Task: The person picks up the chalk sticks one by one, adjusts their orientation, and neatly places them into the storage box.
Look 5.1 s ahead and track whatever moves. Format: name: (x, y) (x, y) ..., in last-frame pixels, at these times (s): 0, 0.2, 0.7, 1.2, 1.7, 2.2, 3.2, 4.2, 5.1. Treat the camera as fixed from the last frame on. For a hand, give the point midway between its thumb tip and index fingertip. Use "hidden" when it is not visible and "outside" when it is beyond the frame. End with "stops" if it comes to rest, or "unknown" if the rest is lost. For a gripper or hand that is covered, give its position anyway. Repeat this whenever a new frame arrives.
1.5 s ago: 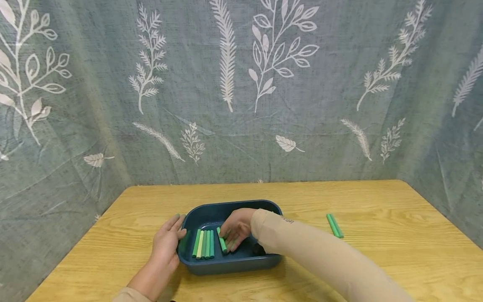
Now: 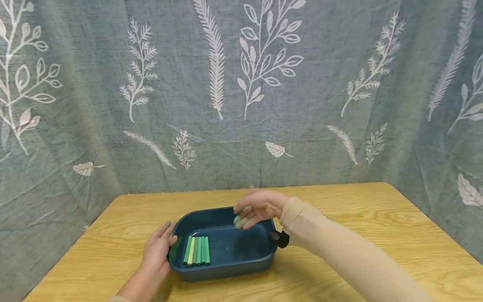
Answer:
right hand: (226, 208) (238, 208) (261, 207) (279, 207) (292, 209) (304, 209) (313, 220) stops

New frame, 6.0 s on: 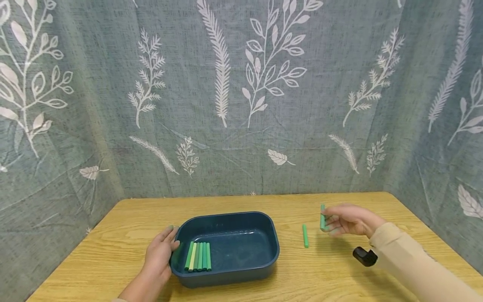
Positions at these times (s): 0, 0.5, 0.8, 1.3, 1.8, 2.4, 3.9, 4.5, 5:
muted green chalk stick: (322, 216) (300, 215) (283, 213) (258, 213) (233, 225) (221, 242) (213, 254) stops
right hand: (308, 214) (288, 211) (272, 209) (247, 208) (223, 221) (211, 238) (220, 223) (248, 213) (267, 215)

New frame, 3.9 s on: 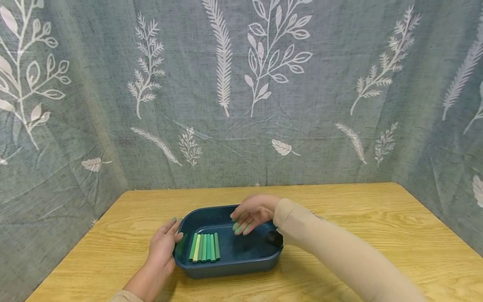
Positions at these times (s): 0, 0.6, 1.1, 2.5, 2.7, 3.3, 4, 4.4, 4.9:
bright green chalk stick: (310, 227) (310, 227) (310, 227) (310, 227) (310, 227) (312, 228) (313, 223) (309, 217) (293, 211)
right hand: (223, 215) (252, 206) (271, 207) (300, 221) (300, 223) (298, 225) (300, 219) (295, 215) (281, 210)

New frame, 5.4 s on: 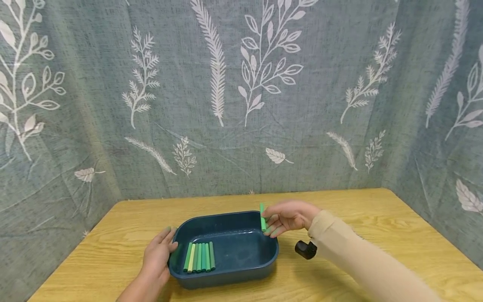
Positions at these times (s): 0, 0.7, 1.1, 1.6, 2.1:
bright green chalk stick: (263, 217) (238, 223) (229, 230) (221, 243) (216, 254)
right hand: (253, 216) (227, 222) (219, 227) (212, 242) (208, 250)

